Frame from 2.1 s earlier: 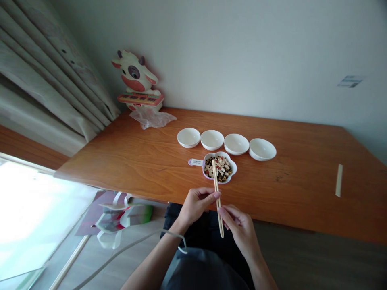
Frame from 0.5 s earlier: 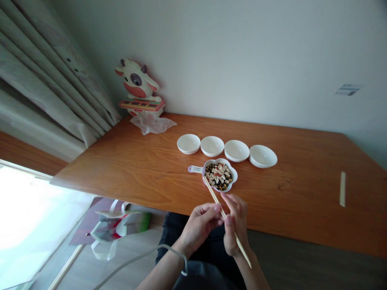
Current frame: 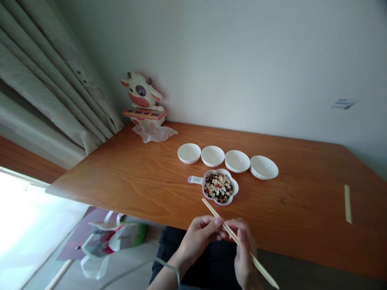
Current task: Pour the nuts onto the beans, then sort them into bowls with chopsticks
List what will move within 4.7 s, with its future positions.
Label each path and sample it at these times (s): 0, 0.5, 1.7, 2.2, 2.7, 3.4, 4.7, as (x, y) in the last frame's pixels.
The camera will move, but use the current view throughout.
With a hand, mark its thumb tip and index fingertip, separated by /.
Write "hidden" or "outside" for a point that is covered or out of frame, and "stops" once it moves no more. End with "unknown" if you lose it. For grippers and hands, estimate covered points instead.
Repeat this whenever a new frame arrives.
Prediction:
pair of wooden chopsticks: (236, 239) (250, 208) (253, 174) (251, 182) (252, 180) (252, 182) (256, 188)
left hand: (220, 220)/(226, 229) (193, 186)/(187, 175) (195, 186)/(191, 177) (195, 189)/(195, 183) (193, 184)/(191, 179) (196, 189)/(195, 183) (198, 189)/(196, 184)
right hand: (241, 230)/(228, 227) (260, 206)/(253, 208) (256, 167)/(246, 171) (254, 174)/(244, 180) (261, 169)/(245, 180) (259, 171)/(244, 182) (265, 175)/(246, 190)

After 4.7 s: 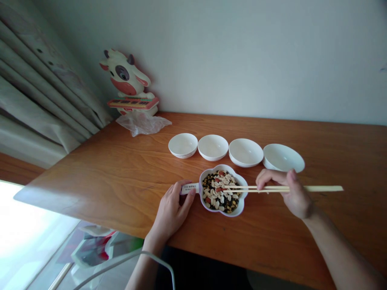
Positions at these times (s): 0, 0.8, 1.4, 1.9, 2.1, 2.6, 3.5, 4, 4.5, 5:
pair of wooden chopsticks: (278, 189) (261, 140) (241, 156) (242, 158) (241, 158) (241, 153) (256, 132) (272, 129) (266, 138) (259, 139)
small white bowl: (183, 145) (183, 145) (183, 145) (183, 145) (183, 145) (183, 145) (183, 145) (183, 145) (182, 149) (184, 157)
pale peanut half: hidden hidden hidden hidden hidden (225, 183) (220, 150) (212, 155) stops
left hand: (193, 191)/(192, 184) (194, 191)/(192, 185) (193, 191)/(190, 180) (194, 191)/(191, 183) (194, 191)/(191, 183) (194, 190)/(192, 183) (193, 190)/(191, 182) (183, 156)/(180, 151) (186, 160)/(184, 161) (184, 172)/(183, 172)
right hand: (294, 170)/(262, 192) (246, 125)/(246, 156) (226, 148)/(238, 169) (226, 146)/(245, 171) (226, 146)/(242, 171) (228, 136)/(235, 164) (250, 108)/(240, 143) (265, 108)/(256, 138) (256, 121)/(259, 148) (247, 123)/(251, 149)

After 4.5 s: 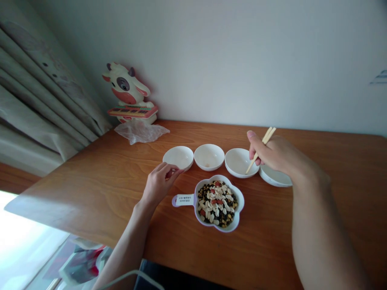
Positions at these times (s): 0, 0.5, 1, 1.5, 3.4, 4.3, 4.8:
pair of wooden chopsticks: (260, 151) (253, 151) (313, 143) (288, 152) (296, 150) (263, 146) (261, 144)
small white bowl: (178, 159) (179, 167) (179, 168) (179, 168) (175, 172) stops
small white bowl: (279, 172) (279, 172) (279, 172) (278, 172) (277, 189) stops
left hand: (181, 171)/(179, 172) (179, 183)/(178, 183) (178, 184)/(177, 182) (179, 184)/(177, 182) (171, 185)/(166, 192) (178, 199)/(179, 204) (178, 198)/(179, 204)
right hand: (249, 134)/(253, 160) (240, 136)/(246, 162) (307, 127)/(297, 150) (282, 142)/(281, 160) (287, 140)/(285, 156) (252, 133)/(256, 154) (252, 128)/(252, 150)

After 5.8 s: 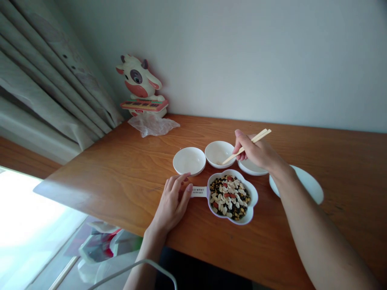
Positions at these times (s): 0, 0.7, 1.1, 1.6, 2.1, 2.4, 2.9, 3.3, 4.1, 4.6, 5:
pair of wooden chopsticks: (245, 147) (273, 140) (279, 145) (274, 150) (267, 152) (265, 153) (276, 159) (259, 163) (267, 161) (256, 165) (253, 163)
left hand: (190, 188)/(191, 174) (189, 190)/(193, 179) (186, 187)/(185, 190) (189, 191)/(185, 203) (201, 201)/(199, 194) (203, 201)/(200, 193) (204, 193)/(204, 193) (195, 190)/(195, 195) (194, 190)/(191, 201) stops
right hand: (239, 131)/(235, 154) (262, 122)/(258, 148) (267, 126)/(260, 154) (258, 134)/(255, 158) (249, 140)/(250, 162) (247, 141)/(248, 163) (255, 147)/(258, 167) (246, 149)/(249, 173) (255, 145)/(254, 173) (245, 148)/(247, 176) (242, 147)/(244, 174)

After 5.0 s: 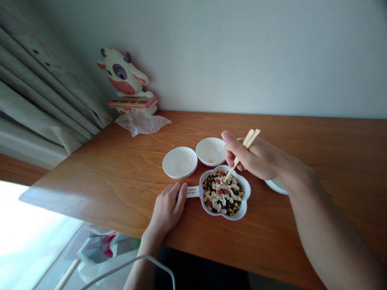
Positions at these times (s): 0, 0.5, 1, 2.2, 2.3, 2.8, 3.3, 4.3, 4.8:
pair of wooden chopsticks: (241, 156) (261, 141) (252, 155) (267, 136) (271, 131) (269, 134) (232, 147) (242, 143) (226, 154)
pale peanut half: hidden hidden (226, 179) (221, 163) (218, 154) (206, 152) stops
right hand: (227, 140)/(233, 168) (251, 113)/(246, 154) (236, 141)/(242, 167) (258, 109)/(247, 147) (261, 104)/(246, 143) (261, 105)/(246, 146) (222, 134)/(223, 155) (230, 128)/(231, 156) (211, 142)/(228, 168)

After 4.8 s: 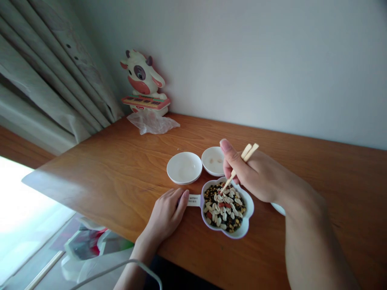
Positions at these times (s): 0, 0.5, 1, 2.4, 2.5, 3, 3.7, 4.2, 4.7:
pair of wooden chopsticks: (237, 168) (232, 172) (233, 168) (243, 168) (238, 170) (228, 169) (228, 168) (245, 174) (231, 186)
right hand: (224, 155)/(236, 183) (215, 158)/(227, 181) (220, 147)/(229, 179) (231, 149)/(236, 182) (226, 152)/(232, 185) (216, 148)/(225, 185) (219, 144)/(222, 175) (226, 153)/(231, 185) (219, 165)/(226, 198)

